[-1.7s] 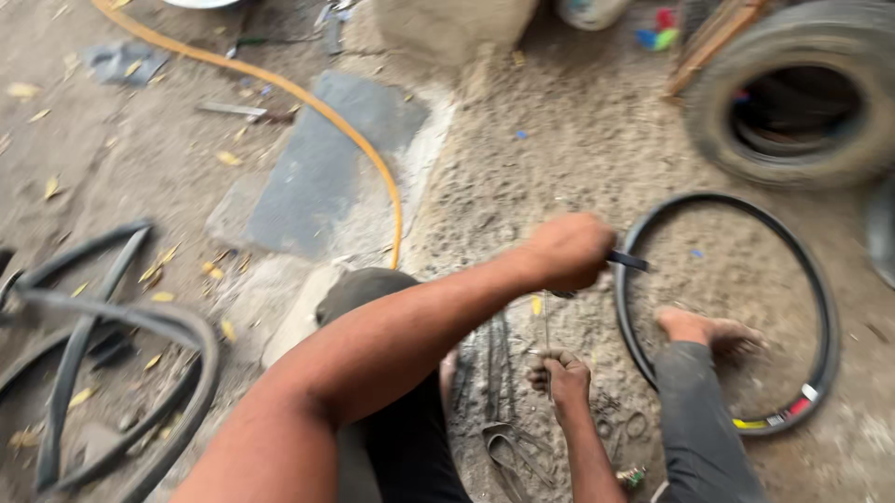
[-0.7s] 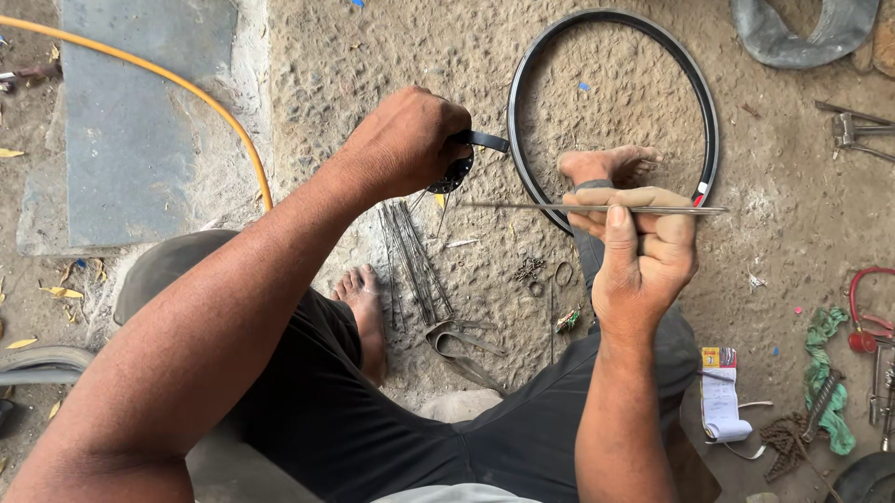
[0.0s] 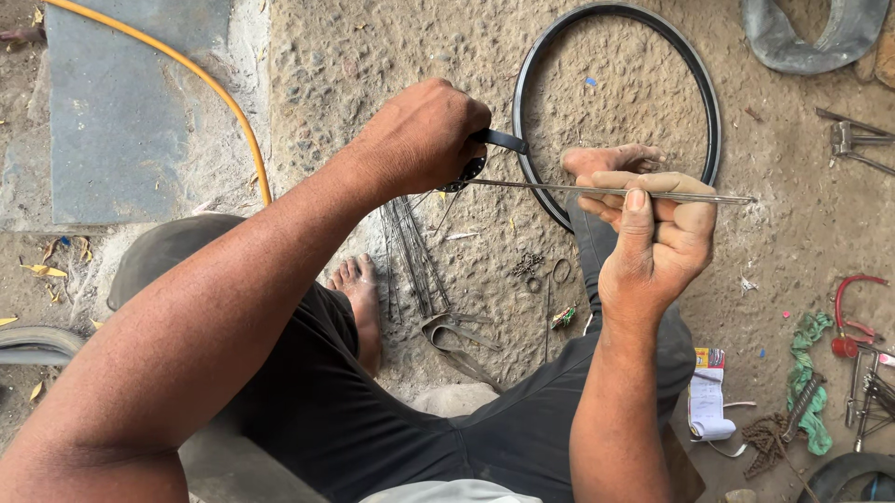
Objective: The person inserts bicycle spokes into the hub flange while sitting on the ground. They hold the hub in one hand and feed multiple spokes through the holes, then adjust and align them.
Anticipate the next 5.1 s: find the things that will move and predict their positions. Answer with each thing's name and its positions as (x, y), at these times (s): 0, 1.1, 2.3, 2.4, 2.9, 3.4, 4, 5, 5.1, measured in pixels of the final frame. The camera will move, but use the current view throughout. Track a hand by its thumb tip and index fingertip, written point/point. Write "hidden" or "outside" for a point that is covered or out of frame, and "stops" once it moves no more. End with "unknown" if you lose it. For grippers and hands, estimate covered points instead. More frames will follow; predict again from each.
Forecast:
black bicycle wheel hub: (467, 165) (469, 174) (468, 208) (466, 204) (467, 183) (469, 180) (473, 176) stops
small bunch of metal spokes: (610, 190) (560, 167) (545, 207) (524, 205) (516, 209) (516, 211) (601, 204) (542, 163) (512, 170)
left hand: (481, 148)/(468, 141) (468, 160)/(460, 161) (464, 189)/(464, 189) (466, 186)/(465, 187) (462, 165)/(460, 171) (467, 162)/(461, 164) stops
right hand: (641, 187)/(648, 179) (541, 169)/(546, 161) (524, 211)/(533, 201) (515, 211)/(525, 198) (515, 219)/(525, 197) (506, 221)/(531, 182) (571, 204)/(581, 194) (501, 177)/(512, 160) (509, 171)/(516, 158)

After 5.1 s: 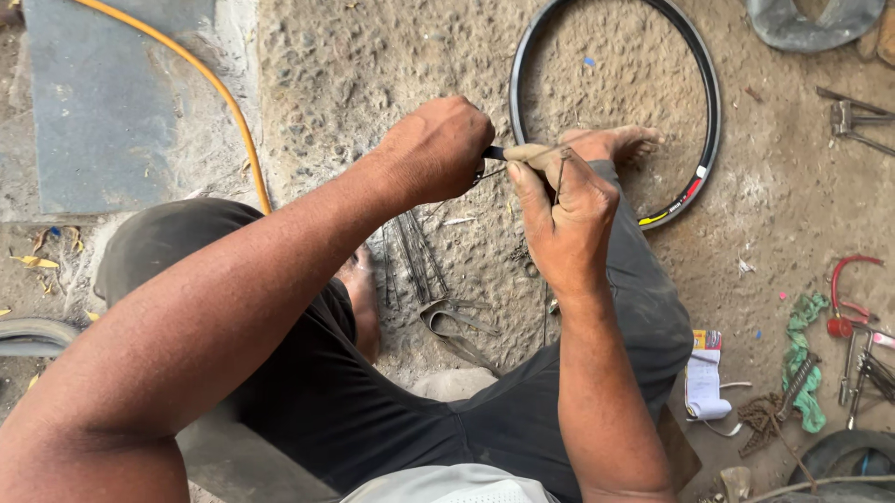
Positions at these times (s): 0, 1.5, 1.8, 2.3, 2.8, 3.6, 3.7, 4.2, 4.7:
black bicycle wheel hub: (478, 169) (476, 201) (468, 210) (470, 202) (463, 205) (461, 203) (462, 203) (469, 195) (467, 189)
small bunch of metal spokes: (515, 165) (496, 206) (500, 199) (507, 187) (503, 182) (563, 98) (571, 99) (554, 156) (577, 179)
left hand: (473, 159)/(465, 161) (476, 181)/(471, 179) (481, 189)/(477, 181) (493, 175)/(475, 169) (485, 162)/(484, 166) (492, 167)/(488, 161) (492, 162)/(489, 162) (493, 152)/(488, 157) (492, 149)/(484, 150)
right hand: (511, 166)/(518, 152) (475, 200)/(487, 201) (485, 198)/(497, 187) (498, 193)/(504, 176) (509, 177)/(517, 175) (615, 40)/(629, 46) (585, 41)/(602, 48) (567, 148)/(539, 147) (610, 151)/(588, 109)

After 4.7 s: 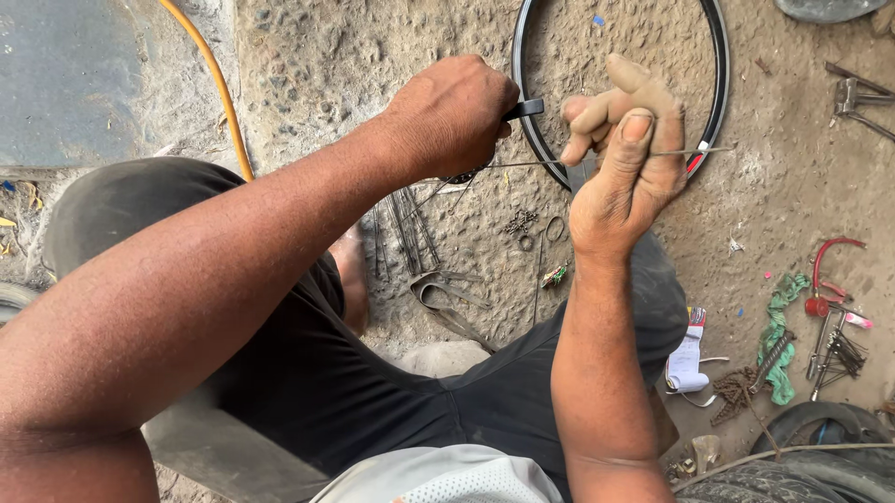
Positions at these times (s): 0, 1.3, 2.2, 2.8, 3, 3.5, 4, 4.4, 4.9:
black bicycle wheel hub: (470, 166) (472, 155) (468, 117) (465, 89) (461, 94) (460, 95) (464, 90) (463, 92) (462, 118)
small bunch of metal spokes: hidden hidden (432, 245) (489, 198) (540, 165) (742, 146) (649, 127) (645, 119) (522, 49)
right hand: (646, 127)/(621, 78) (555, 136)/(560, 116) (426, 244)/(434, 240) (497, 196)/(483, 189) (528, 161)/(524, 158) (746, 130)/(756, 136) (707, 122)/(720, 128) (700, 111)/(717, 120) (513, 51)/(524, 42)

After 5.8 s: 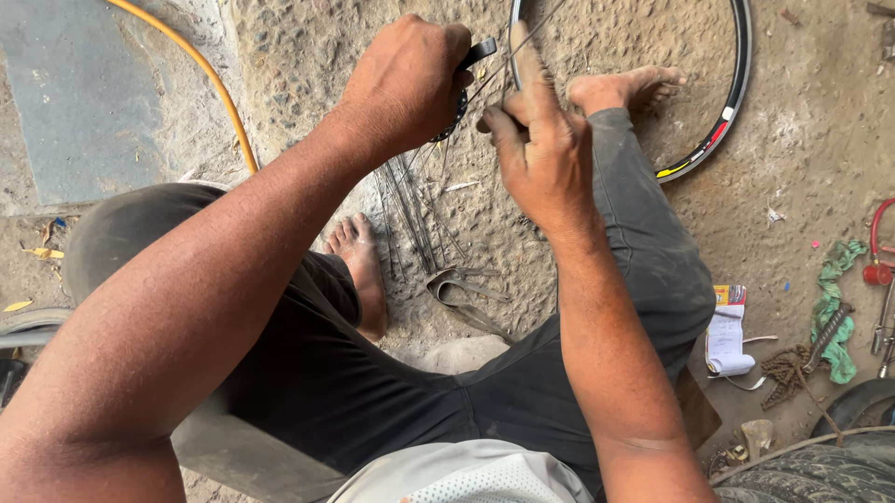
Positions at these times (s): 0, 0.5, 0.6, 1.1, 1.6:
small bunch of metal spokes: (501, 70) (472, 76) (470, 62) (469, 121) (469, 167)
right hand: (485, 104)/(514, 37) (470, 84)/(473, 68) (470, 94)/(470, 69) (479, 177)/(482, 156) (425, 178)/(479, 116)

